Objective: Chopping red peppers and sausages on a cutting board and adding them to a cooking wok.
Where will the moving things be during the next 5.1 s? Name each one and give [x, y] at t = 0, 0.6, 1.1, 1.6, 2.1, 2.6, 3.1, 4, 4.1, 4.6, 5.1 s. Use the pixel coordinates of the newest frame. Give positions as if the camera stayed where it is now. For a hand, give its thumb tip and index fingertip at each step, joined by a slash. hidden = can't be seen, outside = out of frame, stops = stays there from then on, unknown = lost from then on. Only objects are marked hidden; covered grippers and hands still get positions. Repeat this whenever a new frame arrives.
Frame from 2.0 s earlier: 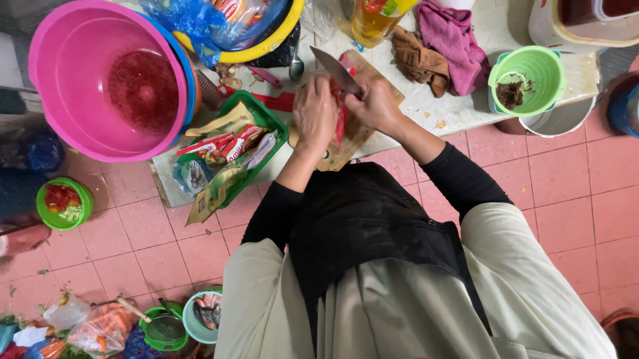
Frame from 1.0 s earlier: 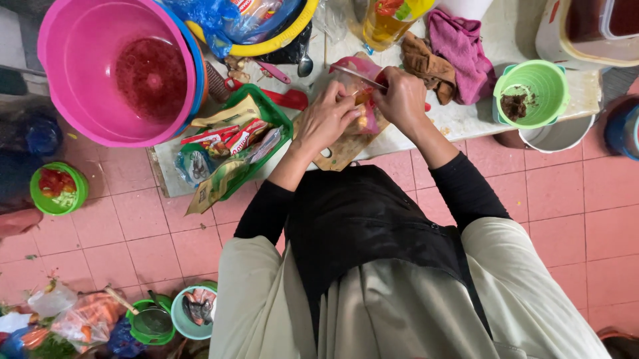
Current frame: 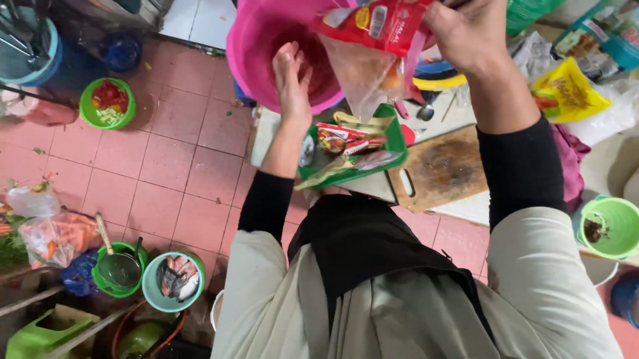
red-handled kitchen knife: [442, 59] [338, 1] outside [397, 27] [418, 101] [271, 45] [162, 147] [188, 168] [182, 173] [169, 188] [170, 175]
red and clear plastic sausage packet: [367, 48] [270, 23] [267, 6] [181, 49] [218, 98] [235, 124] [235, 124] [235, 124] [235, 124] [200, 127] [237, 92]
bunch of orange sausages: [377, 72] [301, 51] [302, 71] [302, 71] [302, 71] [302, 71] hidden hidden hidden hidden hidden
left hand: [292, 59]/[295, 42] [270, 26]/[264, 23] [263, 5]/outside [176, 75]/[173, 72] [239, 132]/[236, 132] [206, 204]/[203, 203] [253, 300]/[257, 299] [199, 193]/[197, 193] [207, 182]/[206, 182] [192, 179]/[191, 180] [190, 169]/[188, 170]
right hand: [431, 7]/[425, 15] [333, 36]/[325, 17] outside [371, 47]/[373, 36] [399, 95]/[402, 86] [283, 69]/[288, 63] [179, 143]/[175, 135] [193, 173]/[197, 174] [186, 178]/[191, 181] [224, 143]/[211, 124] [236, 111]/[230, 106]

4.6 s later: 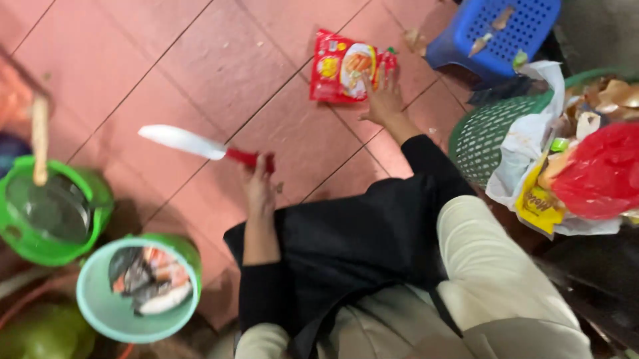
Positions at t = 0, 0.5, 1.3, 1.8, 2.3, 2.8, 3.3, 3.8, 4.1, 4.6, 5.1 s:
red-handled kitchen knife: [208, 150] [228, 129] [216, 151] [162, 280] outside outside outside outside outside outside outside
red and clear plastic sausage packet: [349, 70] [489, 51] [529, 141] hidden hidden hidden hidden hidden hidden hidden hidden
left hand: [263, 156]/[257, 152] [272, 139]/[265, 134] [260, 161]/[255, 158] [221, 273]/[217, 274] outside outside outside outside outside outside outside
right hand: [354, 117]/[357, 68] [476, 100]/[475, 81] [510, 158]/[515, 152] [511, 161]/[523, 150] [257, 162]/[251, 149] [201, 280]/[203, 272] outside outside outside outside outside

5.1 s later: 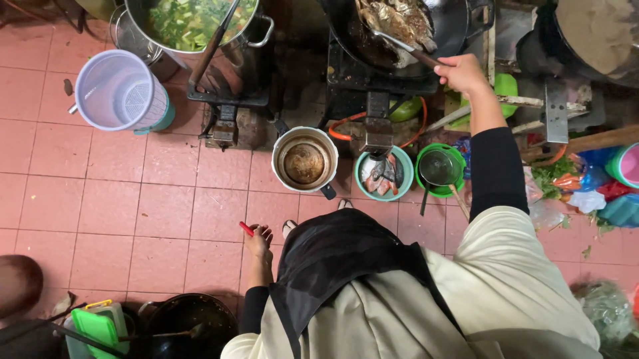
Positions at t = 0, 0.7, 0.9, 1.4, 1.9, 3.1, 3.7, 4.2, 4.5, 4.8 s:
red-handled kitchen knife: [244, 226] [245, 227] [245, 226] [245, 224] [240, 225] [236, 213] [250, 209] [281, 223] [255, 225] [203, 272]
metal spatula with wooden handle: [407, 48] [435, 25] [431, 31] [436, 36] [422, 38] [420, 62] [485, 46] [470, 32] hidden hidden
fried fish: [397, 24] [400, 29] [400, 28] [396, 30] [392, 28] [391, 43] [391, 43] [391, 43] [391, 43] hidden
left hand: [259, 225]/[256, 223] [260, 227]/[258, 224] [259, 226]/[257, 223] [259, 225]/[257, 223] [254, 226]/[253, 223] [259, 225]/[258, 223] [271, 218]/[269, 216] [294, 222]/[293, 219] [271, 225]/[274, 224] [231, 273]/[230, 267]
right hand: [435, 69]/[436, 60] [470, 62]/[471, 46] [468, 68]/[462, 54] [460, 76]/[457, 60] [445, 81]/[444, 67] [428, 84]/[426, 65] [482, 91]/[491, 63] [458, 95]/[481, 68] [345, 126]/[341, 116] [222, 289]/[214, 288]

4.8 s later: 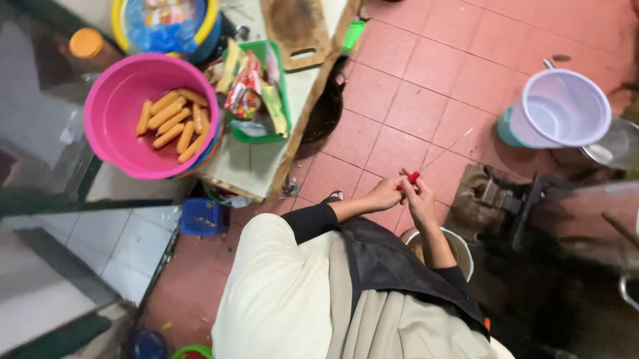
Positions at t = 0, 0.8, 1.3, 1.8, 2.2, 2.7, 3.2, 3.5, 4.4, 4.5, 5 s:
red-handled kitchen knife: [424, 169] [367, 32] [329, 4] outside outside outside outside outside outside outside outside
single orange sausage: hidden hidden [165, 81] [296, 14] [293, 21] stops
left hand: [409, 190]/[413, 189] [191, 145]/[187, 144] [180, 87]/[163, 83] [298, 14]/[290, 15] [296, 22]/[287, 25] [292, 17]/[288, 24] [292, 17]/[289, 25] [293, 17]/[289, 25] [299, 25]/[293, 29] stops
right hand: [406, 182]/[404, 173] [370, 54]/[367, 53] [344, 15]/[339, 10] outside outside outside outside outside outside outside outside

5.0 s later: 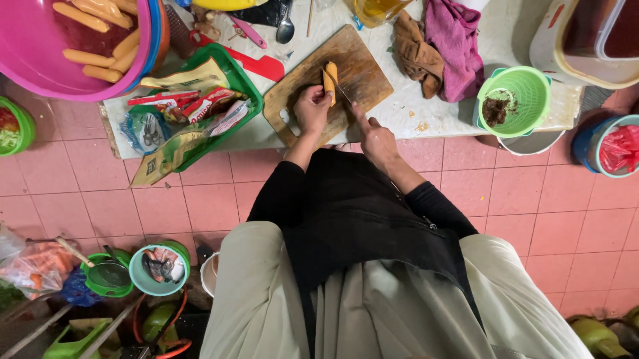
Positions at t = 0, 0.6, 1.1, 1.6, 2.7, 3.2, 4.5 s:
red-handled kitchen knife: [346, 98] [348, 102] [343, 109] [343, 108] [339, 105] [334, 103] [374, 116]
single orange sausage: [329, 85] [328, 86] [328, 85] [328, 85] [328, 85] [326, 85] [343, 84]
left hand: [329, 92]/[321, 87] [328, 93]/[322, 88] [326, 93]/[322, 89] [328, 93]/[323, 89] [328, 94]/[323, 90] [325, 93]/[321, 89] [348, 91]/[345, 76]
right hand: [366, 132]/[356, 102] [369, 134]/[356, 104] [367, 142]/[353, 113] [367, 141]/[352, 113] [363, 139]/[349, 110] [351, 130]/[337, 100] [384, 139]/[384, 113]

